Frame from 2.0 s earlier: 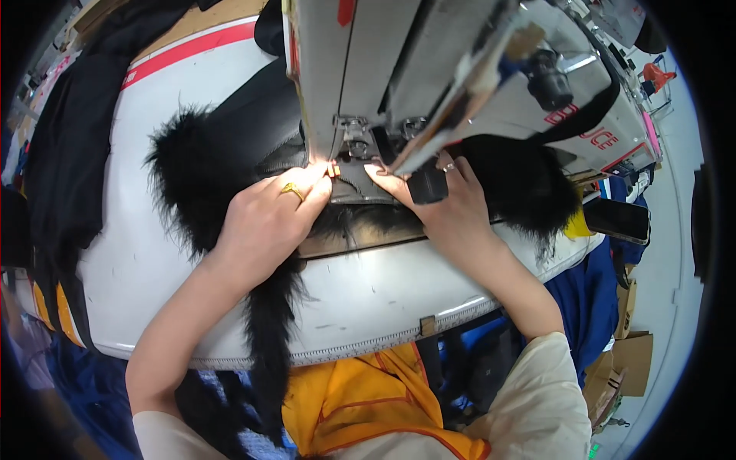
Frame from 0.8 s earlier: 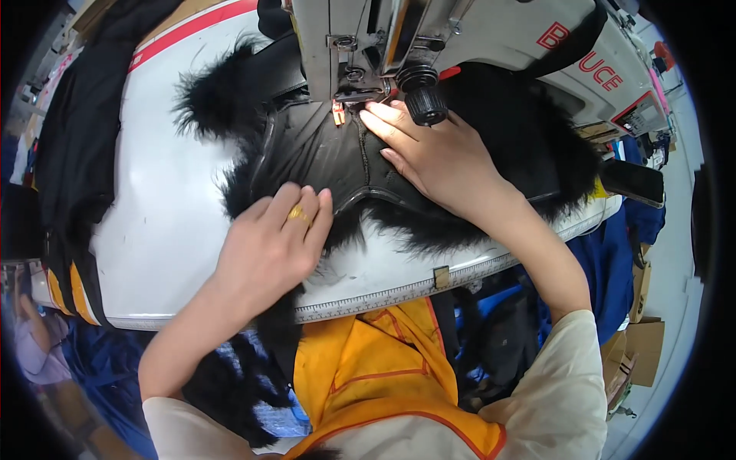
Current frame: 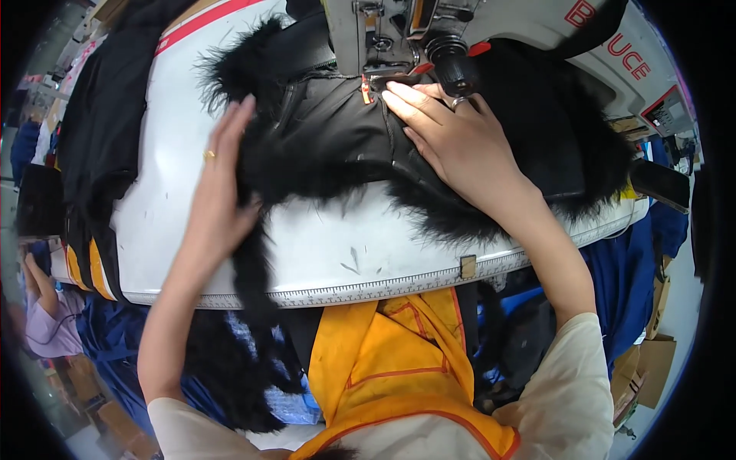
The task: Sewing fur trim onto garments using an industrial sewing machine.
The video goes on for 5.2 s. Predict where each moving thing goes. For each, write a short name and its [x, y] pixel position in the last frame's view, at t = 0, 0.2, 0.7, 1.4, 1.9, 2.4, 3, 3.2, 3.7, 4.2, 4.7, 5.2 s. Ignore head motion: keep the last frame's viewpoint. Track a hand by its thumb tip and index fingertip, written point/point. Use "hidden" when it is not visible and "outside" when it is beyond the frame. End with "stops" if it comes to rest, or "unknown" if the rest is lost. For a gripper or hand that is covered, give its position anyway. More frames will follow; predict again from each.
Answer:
black fur-trimmed garment: [374, 136] [381, 134] [375, 146] [394, 150] [392, 150] [406, 139] [397, 139] [400, 132] [412, 130] [408, 126] [417, 131] [382, 136]
left hand: [248, 185]/[260, 109] [144, 117]/[167, 75] [247, 126]/[289, 106] [319, 158]/[363, 122] [297, 152]/[352, 134] [361, 150]/[369, 122] [349, 156]/[356, 128] [358, 146]/[365, 119] [363, 141]/[365, 114] [360, 134]/[365, 110] [363, 149]/[368, 116] [330, 163]/[312, 119]
right hand: [416, 132]/[396, 102] [420, 134]/[398, 103] [419, 149]/[373, 129] [419, 154]/[391, 126] [430, 155]/[397, 118] [436, 125]/[422, 97] [445, 138]/[400, 113] [455, 133]/[418, 103] [464, 116]/[462, 108] [456, 112]/[452, 98] [474, 133]/[450, 95] [423, 139]/[402, 115]

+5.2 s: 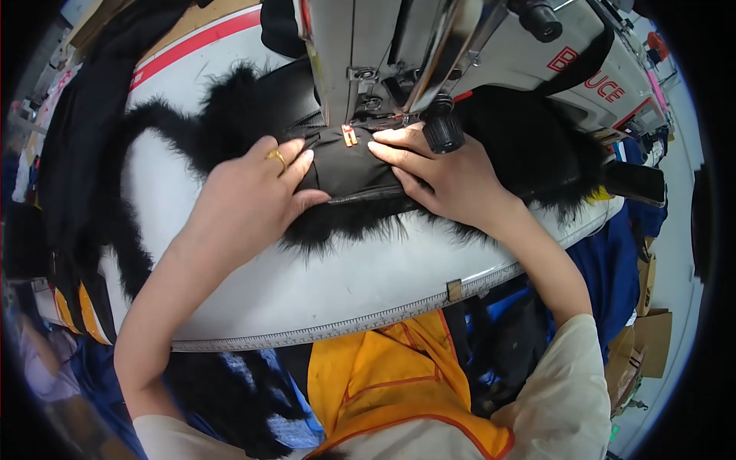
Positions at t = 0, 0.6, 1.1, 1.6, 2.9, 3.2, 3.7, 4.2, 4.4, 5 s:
black fur-trimmed garment: [366, 172] [370, 168] [378, 178] [382, 163] [386, 153] [383, 167] [374, 172] [355, 177] [374, 188] [384, 159]
left hand: [318, 204]/[296, 160] [334, 193]/[315, 168] [354, 204]/[353, 167] [329, 208]/[349, 172] [316, 168]/[326, 139] [313, 207]/[342, 163] [303, 219]/[333, 168] [280, 215]/[310, 176] [320, 227]/[350, 176] [311, 206]/[346, 162]
right hand: [404, 172]/[383, 150] [401, 172]/[384, 146] [398, 172]/[379, 143] [423, 152]/[410, 130] [420, 142]/[380, 128] [434, 171]/[389, 152] [418, 186]/[395, 164] [417, 187]/[363, 169] [415, 182]/[365, 166] [432, 147]/[437, 143]

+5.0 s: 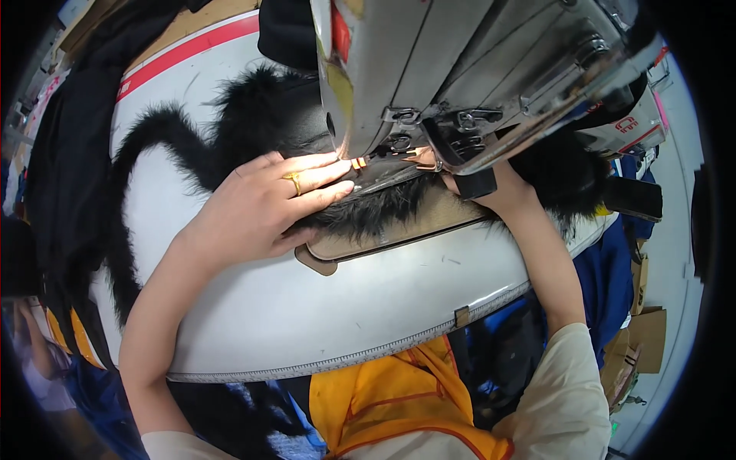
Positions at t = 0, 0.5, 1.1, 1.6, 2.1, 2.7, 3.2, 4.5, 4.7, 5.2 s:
black fur-trimmed garment: [385, 182] [376, 200] [377, 194] [379, 186] [376, 194] [374, 202] [374, 196] [385, 170] [384, 168] [390, 177]
left hand: [310, 232]/[346, 187] [307, 246]/[331, 228] [300, 208]/[340, 168] [310, 203]/[327, 165] [298, 230]/[329, 215] [322, 246]/[341, 226] [315, 231]/[336, 204] [318, 203]/[343, 172] [316, 193]/[336, 169] [317, 205]/[343, 192]
right hand: [434, 168]/[439, 164] [437, 196]/[400, 191] [440, 190]/[397, 183] [422, 176]/[388, 165] [406, 199]/[374, 176] [421, 198]/[388, 182] [416, 186]/[376, 165] [424, 153]/[424, 153] [430, 146]/[424, 142] [445, 159]/[409, 152]

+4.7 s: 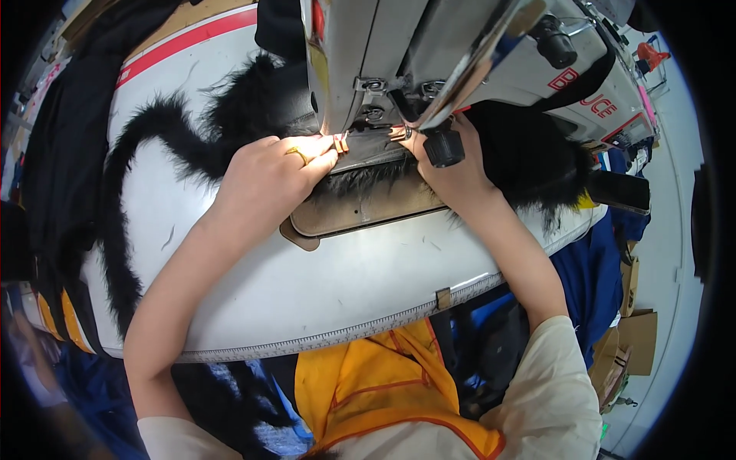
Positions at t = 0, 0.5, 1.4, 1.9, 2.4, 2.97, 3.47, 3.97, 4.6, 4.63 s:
black fur-trimmed garment: [370, 155] [374, 163] [369, 160] [370, 156] [372, 152] [359, 179] [349, 170] [355, 176] [367, 156] [369, 157]
left hand: [303, 176]/[323, 154] [304, 189]/[329, 176] [312, 171]/[327, 162] [313, 162]/[328, 157] [285, 152]/[308, 150] [317, 195]/[329, 183] [304, 188]/[322, 180] [276, 186]/[326, 170] [297, 172]/[329, 155] [297, 173]/[329, 155]
right hand: [416, 136]/[410, 132] [430, 148]/[394, 140] [421, 156]/[410, 152] [426, 146]/[422, 144] [415, 138]/[397, 136] [409, 171]/[361, 160] [408, 182]/[361, 169] [394, 170]/[360, 161] [419, 149]/[413, 144] [418, 148]/[413, 144]

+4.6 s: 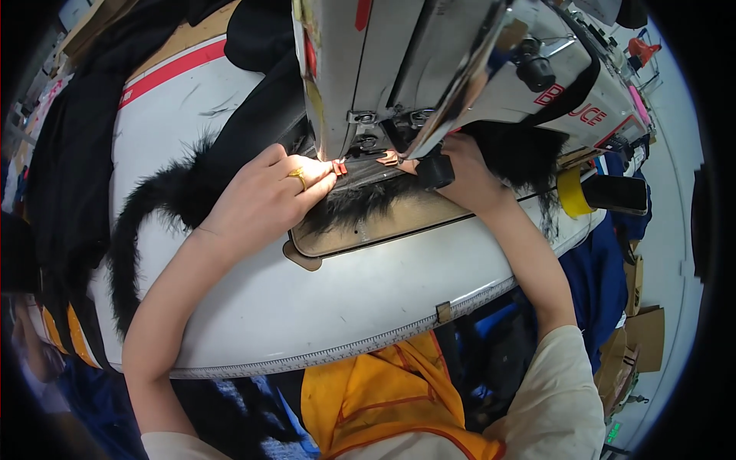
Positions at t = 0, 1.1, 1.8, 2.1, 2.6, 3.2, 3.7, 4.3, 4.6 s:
black fur-trimmed garment: [368, 178] [354, 196] [354, 190] [359, 183] [363, 179] [364, 191] [339, 191] [346, 196] [345, 192]
right hand: [416, 167]/[411, 164] [394, 226]/[362, 191] [418, 212]/[370, 190] [430, 191]/[397, 176] [421, 197]/[404, 183] [435, 207]/[391, 191] [390, 219]/[360, 188] [408, 212]/[370, 185] [407, 204]/[368, 188]

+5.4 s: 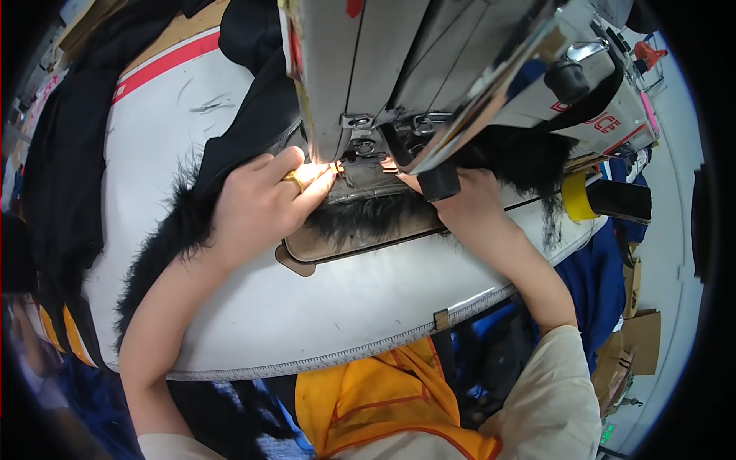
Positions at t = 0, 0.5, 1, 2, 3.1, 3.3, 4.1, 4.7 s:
black fur-trimmed garment: [366, 184] [363, 188] [363, 181] [367, 193] [352, 192] [363, 186] [361, 171] [342, 211]
left hand: [298, 197]/[326, 173] [297, 200]/[319, 183] [300, 197]/[316, 170] [295, 219]/[315, 197] [289, 204]/[310, 190] [297, 198]/[319, 184] [249, 187]/[282, 160] [237, 251]/[263, 179]
right hand: [429, 187]/[407, 168] [425, 189]/[396, 165] [422, 187]/[401, 164] [433, 213]/[397, 187] [412, 190]/[398, 180] [423, 177]/[424, 173] [413, 167]/[412, 164] [395, 249]/[357, 198]

